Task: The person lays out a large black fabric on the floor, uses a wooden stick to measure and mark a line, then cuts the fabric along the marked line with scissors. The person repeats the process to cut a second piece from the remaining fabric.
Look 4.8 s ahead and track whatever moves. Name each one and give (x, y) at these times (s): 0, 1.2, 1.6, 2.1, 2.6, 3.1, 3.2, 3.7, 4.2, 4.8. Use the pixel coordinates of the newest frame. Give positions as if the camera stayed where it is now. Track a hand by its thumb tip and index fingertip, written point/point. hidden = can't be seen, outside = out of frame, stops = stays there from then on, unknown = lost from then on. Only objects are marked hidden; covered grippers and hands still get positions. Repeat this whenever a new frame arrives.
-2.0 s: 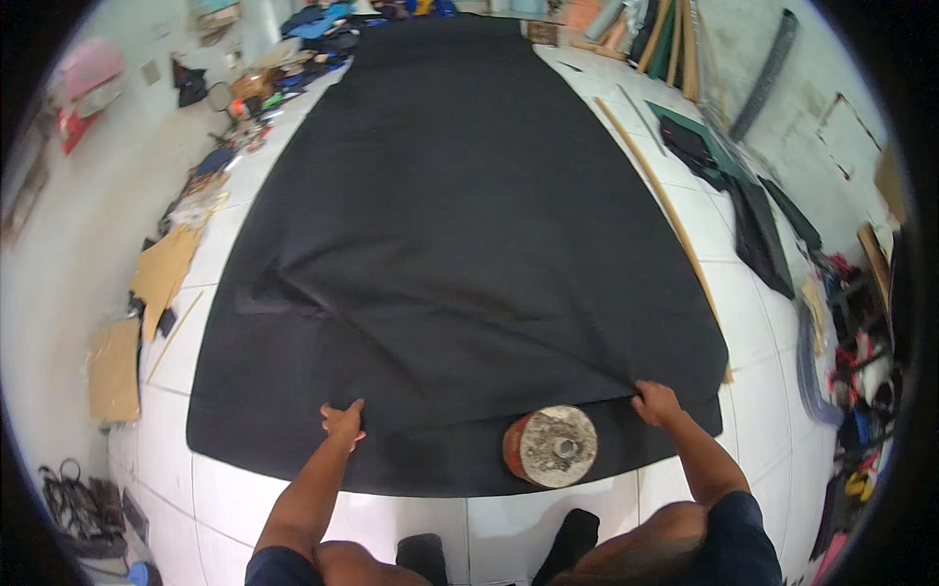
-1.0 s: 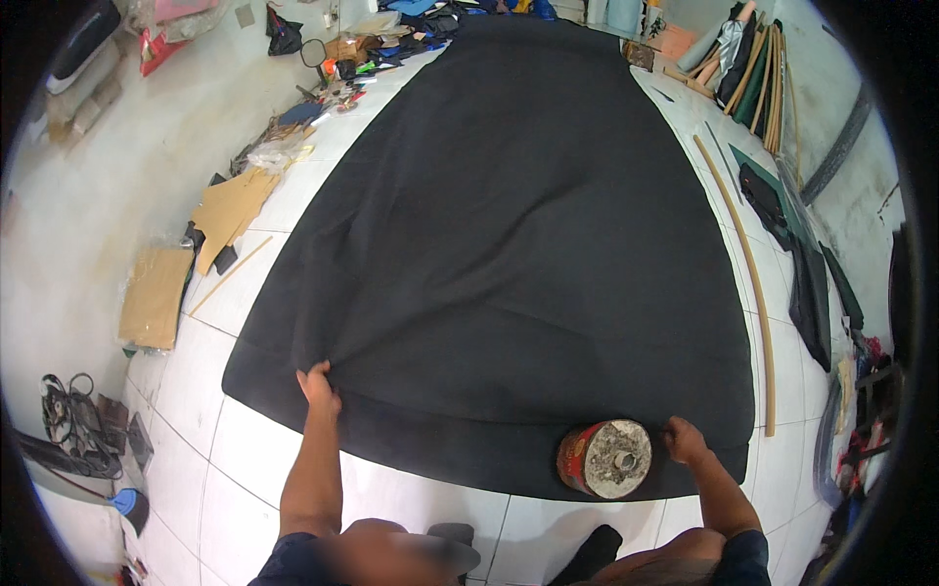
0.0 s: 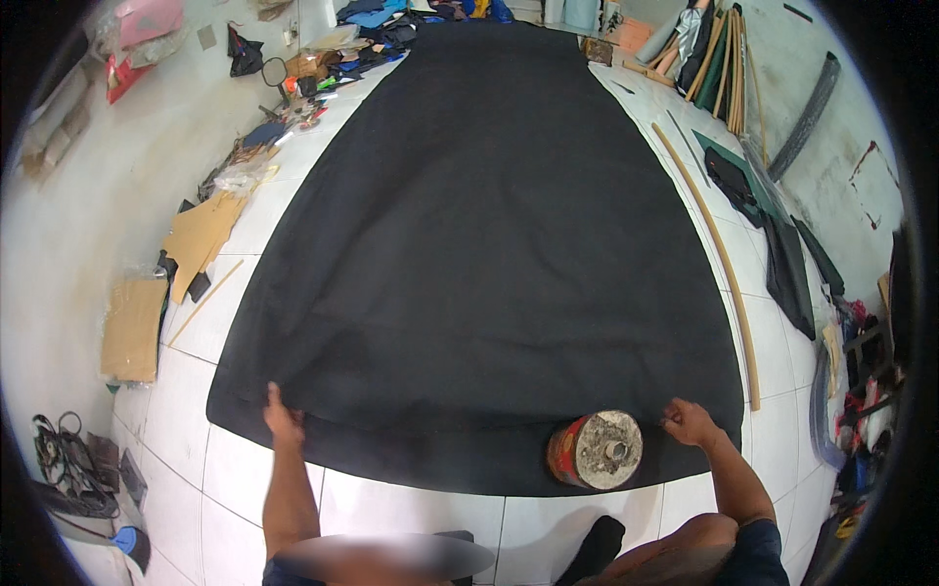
large black fabric sheet: (491, 234) (548, 230) (559, 199) (571, 212) (578, 222) (572, 214) (574, 217) (568, 275) (547, 339) (461, 287)
worn red tin can: (597, 450) (551, 548) (560, 547) stops
left hand: (276, 383)/(285, 389) (390, 415)/(391, 421) (343, 411)/(344, 417) (340, 401)/(339, 407) (326, 457)/(318, 446) (325, 444)/(328, 450) (327, 445)/(331, 452) (329, 455)/(328, 457) (344, 455)/(340, 467) (288, 430)/(289, 432)
right hand: (663, 424)/(670, 414) (554, 573)/(545, 547) (684, 430)/(692, 437) (732, 418)/(725, 432) (719, 457)/(715, 471) (721, 456)/(716, 471) (722, 461)/(718, 476) (719, 448)/(733, 440) (616, 478)/(621, 455) (614, 506)/(608, 473)

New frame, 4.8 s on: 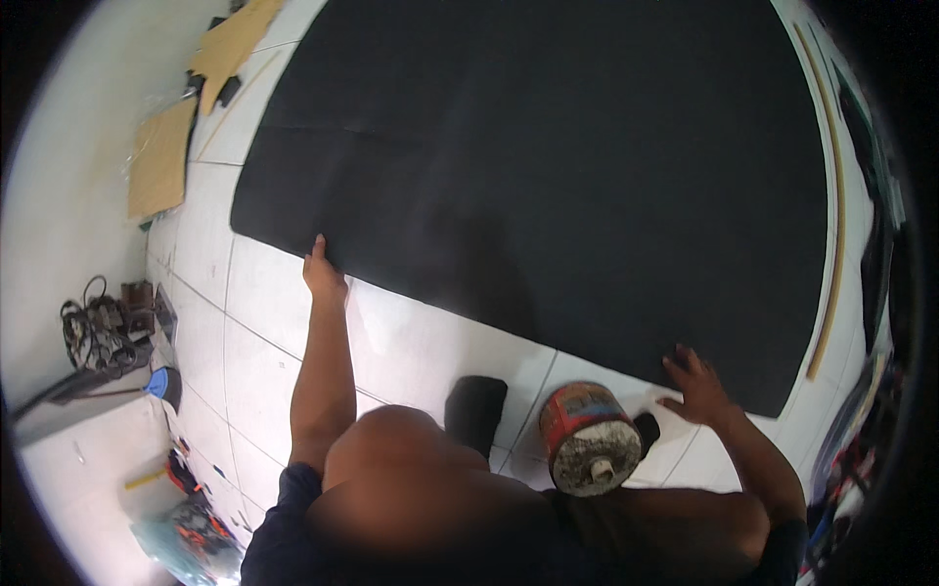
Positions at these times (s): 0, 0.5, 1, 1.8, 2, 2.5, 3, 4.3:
large black fabric sheet: (558, 73) (512, 32) (521, 39) (607, 25) stops
worn red tin can: (588, 438) (588, 438) (588, 438) (588, 438) (588, 438) (588, 438) (588, 438) (619, 400)
left hand: (317, 235)/(320, 236) (273, 242)/(277, 255) (254, 225)/(241, 227) (294, 193)/(263, 189) (296, 191)/(264, 193) (482, 282)/(474, 230) (460, 278)/(454, 227) (458, 293)/(447, 239)
right hand: (660, 403)/(668, 360) (664, 400)/(669, 356) (673, 410)/(678, 366) (673, 416)/(673, 366) (668, 418)/(673, 373) (663, 408)/(666, 366) (683, 372)/(701, 347) (599, 449)/(603, 421)

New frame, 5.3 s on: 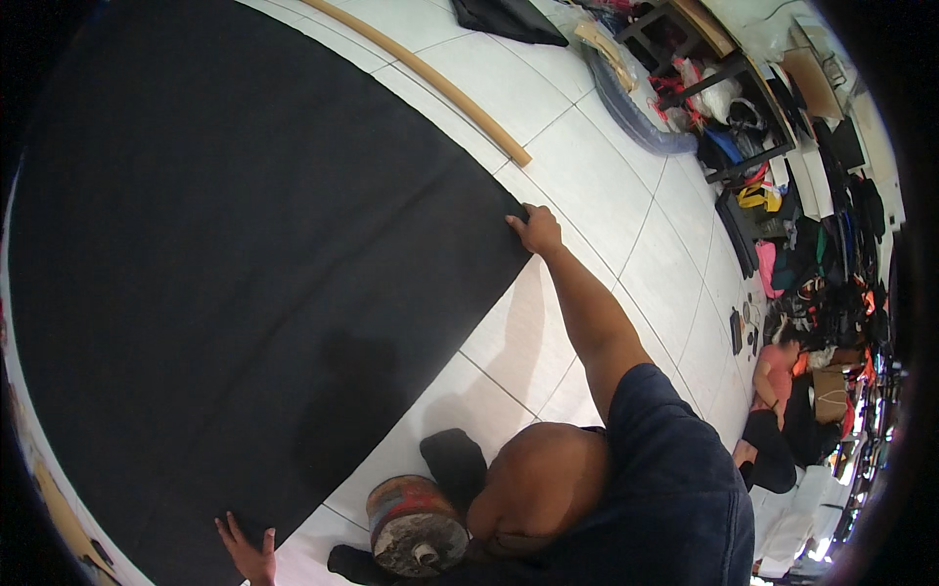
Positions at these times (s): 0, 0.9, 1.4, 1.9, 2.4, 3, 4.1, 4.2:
large black fabric sheet: (139, 176) (145, 189) (151, 184) (208, 263) (178, 222) stops
worn red tin can: (415, 526) (415, 526) (415, 526) (415, 526) (415, 526) (383, 514) (306, 451) (306, 451)
left hand: (271, 530)/(226, 513) (272, 534)/(225, 515) (280, 541)/(229, 514) (278, 538)/(230, 510) (286, 532)/(241, 517) (292, 525)/(240, 511) outside outside
right hand: (508, 219)/(529, 206) (523, 210)/(527, 210) (523, 208)/(527, 215) (534, 203)/(543, 205) (412, 432)/(387, 416) (406, 524)/(394, 513) (660, 494)/(655, 475) (696, 472)/(692, 461)

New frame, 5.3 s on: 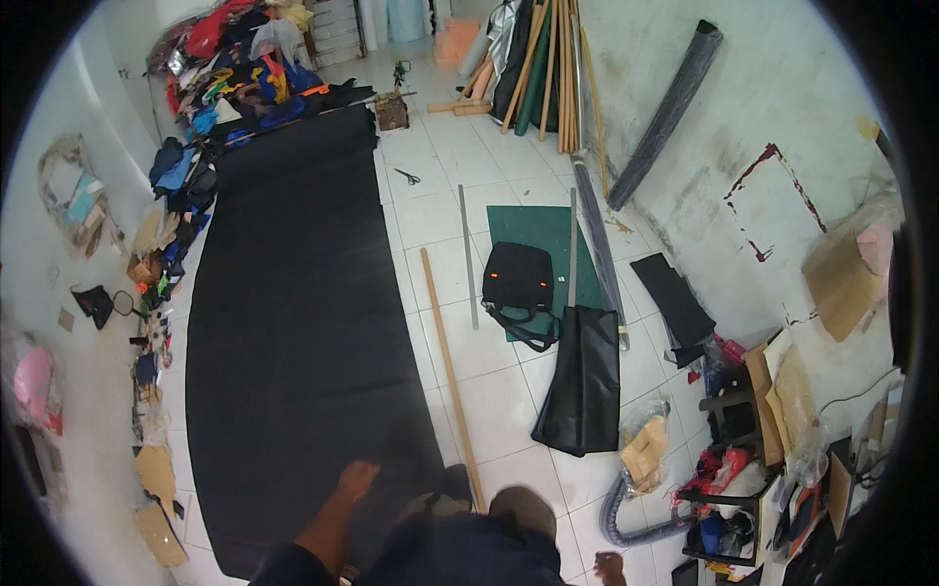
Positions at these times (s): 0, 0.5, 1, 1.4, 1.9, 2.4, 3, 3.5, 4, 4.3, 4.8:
large black fabric sheet: (293, 337) (293, 337) (293, 337) (293, 337) (293, 337) (293, 337) (313, 247) (305, 260) stops
left hand: (357, 473)/(351, 473) (368, 368)/(367, 376) (384, 284)/(377, 300) (367, 150)/(363, 162) (433, 132)/(435, 138) (402, 190)/(403, 194) (373, 223)/(364, 223) (366, 236)/(363, 237) (365, 235)/(363, 238) (365, 279)/(370, 277) (367, 286)/(372, 283)
right hand: (579, 546)/(577, 551) (596, 378)/(598, 388) (487, 173)/(489, 174) (419, 151)/(413, 153) (419, 111)/(421, 112) (363, 172)/(362, 174) (347, 196)/(343, 197) (361, 208)/(357, 209) (363, 206)/(356, 205) (345, 177)/(351, 178) (349, 176)/(354, 174)

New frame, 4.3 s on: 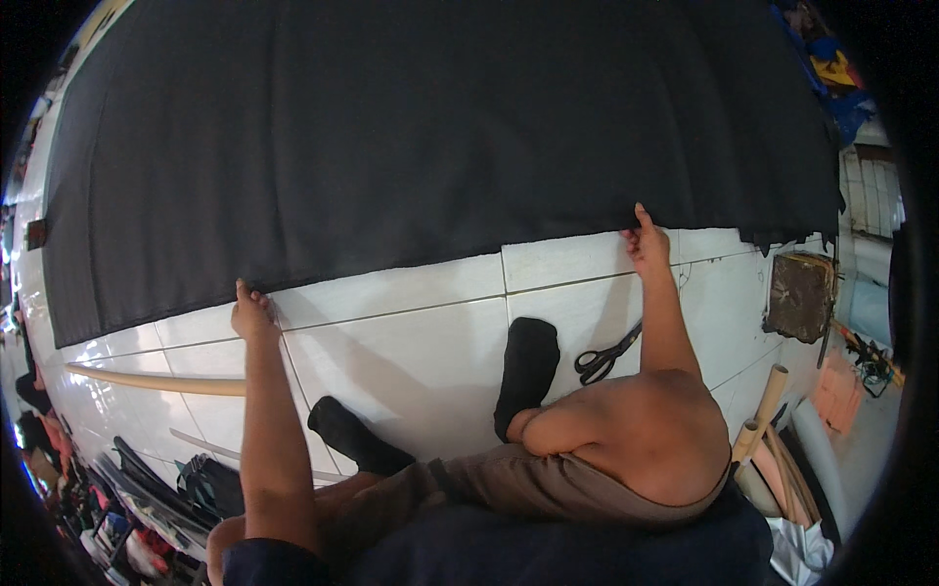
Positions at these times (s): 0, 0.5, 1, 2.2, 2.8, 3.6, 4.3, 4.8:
large black fabric sheet: (367, 103) (375, 100) (223, 95) stops
long tan stick: (161, 384) (161, 384) (161, 384) (150, 386) (96, 300) (117, 206) (103, 269) (104, 336)
left hand: (245, 278)/(256, 289) (245, 278)/(252, 290) (279, 262)/(241, 260) (212, 354)/(197, 378) (236, 316)/(205, 308) (231, 334)/(211, 340) stops
right hand: (638, 206)/(636, 225) (646, 218)/(651, 236) (608, 209)/(622, 204) (648, 185)/(664, 169) (259, 297)/(250, 259) (289, 195)/(267, 167) (260, 233)/(245, 201) (195, 313)/(179, 287)

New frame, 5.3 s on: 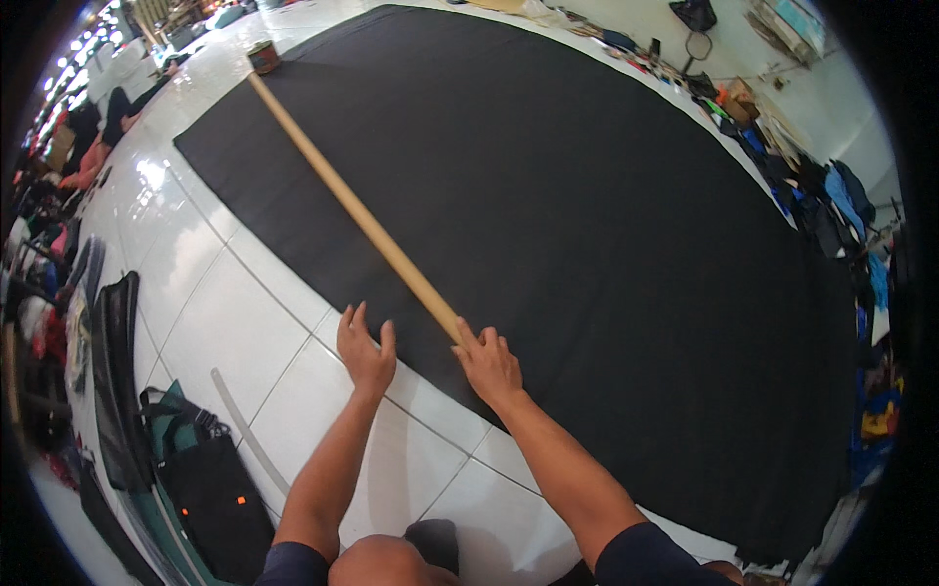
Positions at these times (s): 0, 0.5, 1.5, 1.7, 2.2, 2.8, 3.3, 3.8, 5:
long tan stick: (367, 223) (681, 295) (628, 296) (670, 347) (731, 336) (508, 299) (739, 324) (659, 224) (458, 51)
left hand: (387, 325)/(360, 307) (436, 335)/(406, 300) (437, 346)/(419, 311) (436, 345)/(415, 310) (372, 321)/(346, 320) (366, 318)/(366, 331) (356, 317)/(334, 318) (441, 241)/(408, 220) (451, 288)/(418, 266)
right hand: (457, 354)/(463, 324) (650, 487)/(673, 472) (560, 378)/(585, 354) (625, 451)/(645, 431) (686, 488)/(704, 479) (599, 434)/(606, 412) (703, 480)/(718, 467) (668, 411)/(685, 393) (519, 109)/(522, 99)

